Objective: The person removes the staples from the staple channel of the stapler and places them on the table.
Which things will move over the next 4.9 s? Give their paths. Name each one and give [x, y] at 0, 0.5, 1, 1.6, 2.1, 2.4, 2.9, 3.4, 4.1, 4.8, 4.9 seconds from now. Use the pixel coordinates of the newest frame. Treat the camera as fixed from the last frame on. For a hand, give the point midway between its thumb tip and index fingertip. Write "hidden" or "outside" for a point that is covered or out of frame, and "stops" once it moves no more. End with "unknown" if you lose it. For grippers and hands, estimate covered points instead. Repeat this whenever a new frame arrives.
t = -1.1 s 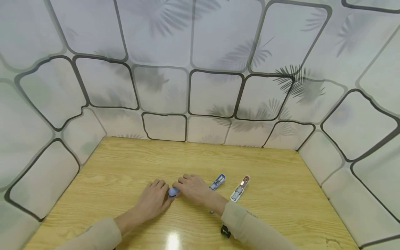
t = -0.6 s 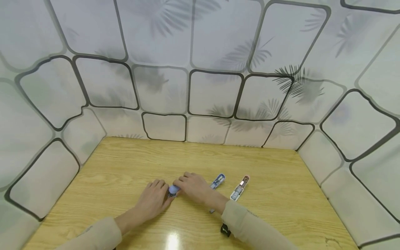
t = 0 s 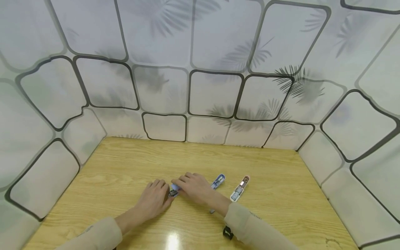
small blue stapler: [175, 190] [178, 190] [180, 188] [182, 186] [183, 186] [183, 186] [181, 187] stops
right hand: [175, 186] [179, 183] [185, 180] [191, 178] [192, 176] [190, 177] [184, 184] [178, 189] stops

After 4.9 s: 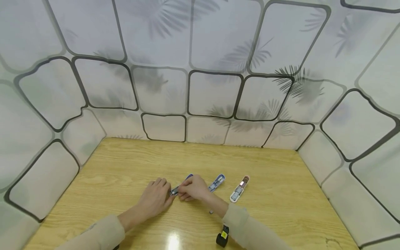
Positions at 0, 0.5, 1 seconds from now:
silver strip of staples: [177, 191] [182, 192] [177, 209]
right hand: [178, 190] [183, 193] [178, 207]

